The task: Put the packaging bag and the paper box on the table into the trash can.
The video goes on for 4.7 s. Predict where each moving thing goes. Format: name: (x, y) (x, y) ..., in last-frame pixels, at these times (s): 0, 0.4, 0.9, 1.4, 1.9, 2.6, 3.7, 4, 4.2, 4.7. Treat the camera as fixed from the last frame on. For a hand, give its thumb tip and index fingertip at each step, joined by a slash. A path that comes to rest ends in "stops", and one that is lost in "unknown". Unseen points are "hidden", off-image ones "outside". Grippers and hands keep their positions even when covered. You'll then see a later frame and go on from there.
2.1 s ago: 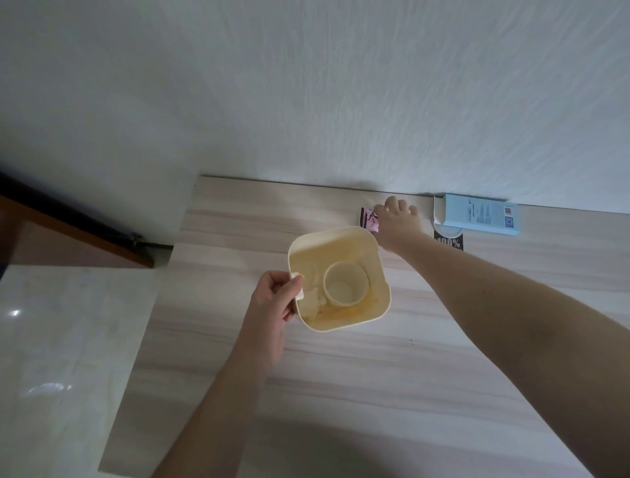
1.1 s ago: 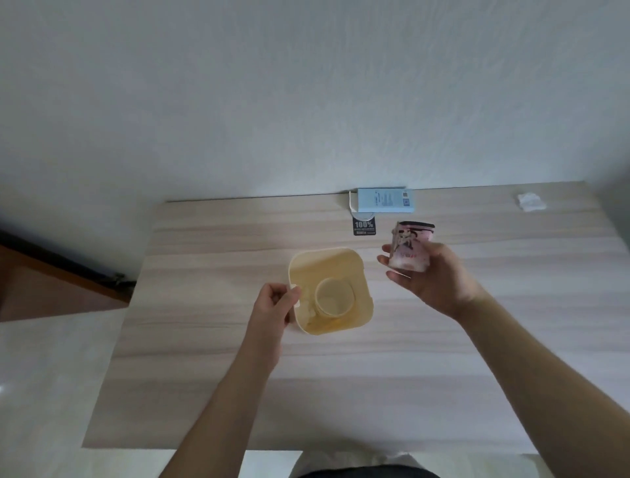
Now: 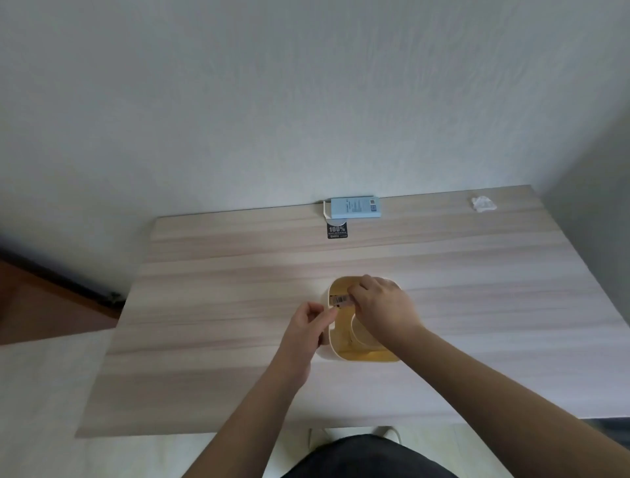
cream plastic trash can: (352, 325) (321, 318) (330, 299) (403, 262) (431, 236) (422, 242) (362, 248) (332, 248) (325, 241) (313, 231)
pink packaging bag: (342, 301) (309, 306) (316, 290) (392, 253) (420, 229) (411, 232) (352, 248) (319, 241) (312, 234) (303, 228)
crumpled white tissue: (482, 204) (482, 204) (482, 204) (482, 204) (482, 204) (478, 225) (355, 272) (315, 268) (308, 261) (300, 252)
left hand: (338, 311)/(328, 317) (295, 309)/(290, 314) (302, 293)/(296, 297) (379, 254)/(369, 262) (411, 231)/(397, 242) (400, 236)/(391, 244) (338, 253)/(333, 257) (306, 245)/(301, 252) (300, 239)/(296, 247) (288, 231)/(286, 239)
right hand: (373, 318)/(365, 313) (350, 302)/(341, 295) (389, 250)/(383, 234) (461, 232)/(457, 217) (481, 224)/(479, 203) (488, 222)/(480, 222) (369, 266)/(362, 264) (357, 223)/(339, 222) (371, 202)/(356, 197) (351, 221)/(352, 201)

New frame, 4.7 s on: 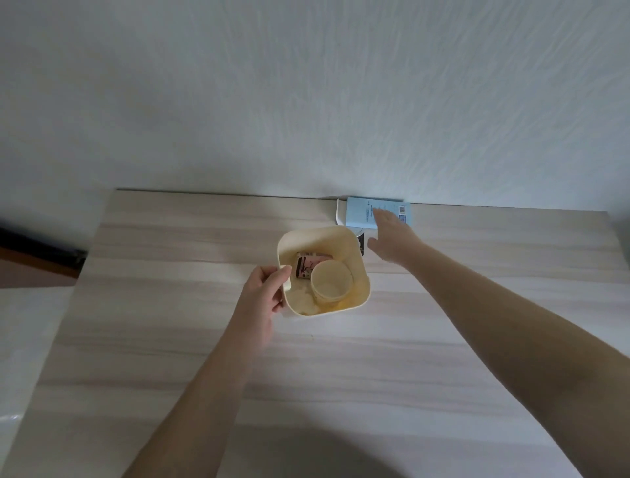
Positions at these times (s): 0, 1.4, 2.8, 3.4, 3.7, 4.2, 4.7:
cream plastic trash can: (323, 271) (326, 303) (380, 336) (371, 352) (360, 358) (334, 350) (311, 348)
pink packaging bag: (310, 264) (309, 288) (352, 311) hidden hidden hidden hidden
light blue paper box: (374, 212) (412, 248) (414, 330) (373, 321) (355, 318) (330, 332) (315, 329)
crumpled white tissue: (301, 297) (300, 330) hidden hidden hidden hidden hidden
left hand: (288, 270)/(284, 275) (288, 302)/(281, 305) (340, 341)/(326, 329) (340, 344)/(328, 341) (334, 350)/(322, 347) (299, 349)/(292, 345) (260, 347)/(260, 343)
right hand: (372, 239)/(377, 209) (390, 248)/(424, 219) (432, 349)/(427, 322) (405, 340)/(406, 337) (406, 344)/(387, 327) (361, 349)/(358, 336) (408, 350)/(414, 304)

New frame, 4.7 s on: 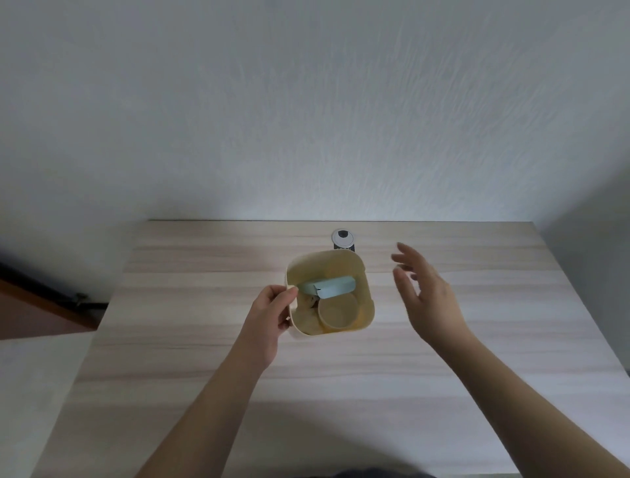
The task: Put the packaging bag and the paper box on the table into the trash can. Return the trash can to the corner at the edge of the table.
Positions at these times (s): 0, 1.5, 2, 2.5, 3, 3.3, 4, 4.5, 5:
cream plastic trash can: (330, 293) (473, 461) outside outside outside outside outside outside outside
light blue paper box: (330, 287) (478, 412) (392, 448) outside outside outside outside outside outside
left hand: (295, 291)/(292, 296) outside/(416, 421) outside outside outside outside outside outside outside
right hand: (395, 271)/(395, 248) outside/(503, 389) outside/(422, 410) outside outside outside outside outside outside

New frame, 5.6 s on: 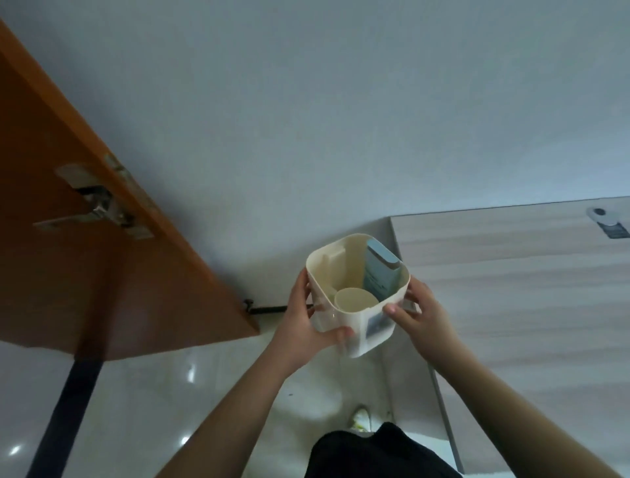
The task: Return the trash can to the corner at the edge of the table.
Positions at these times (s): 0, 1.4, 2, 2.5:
cream plastic trash can: (357, 293) (431, 200) (451, 209) (454, 216)
light blue paper box: (381, 268) (455, 194) (474, 204) (476, 213)
left hand: (355, 331)/(314, 264) (416, 211)/(422, 177) (431, 219)/(433, 188) (415, 219)/(421, 199)
right hand: (383, 308)/(389, 276) (438, 218)/(464, 201) (471, 226)/(481, 211) (478, 235)/(486, 219)

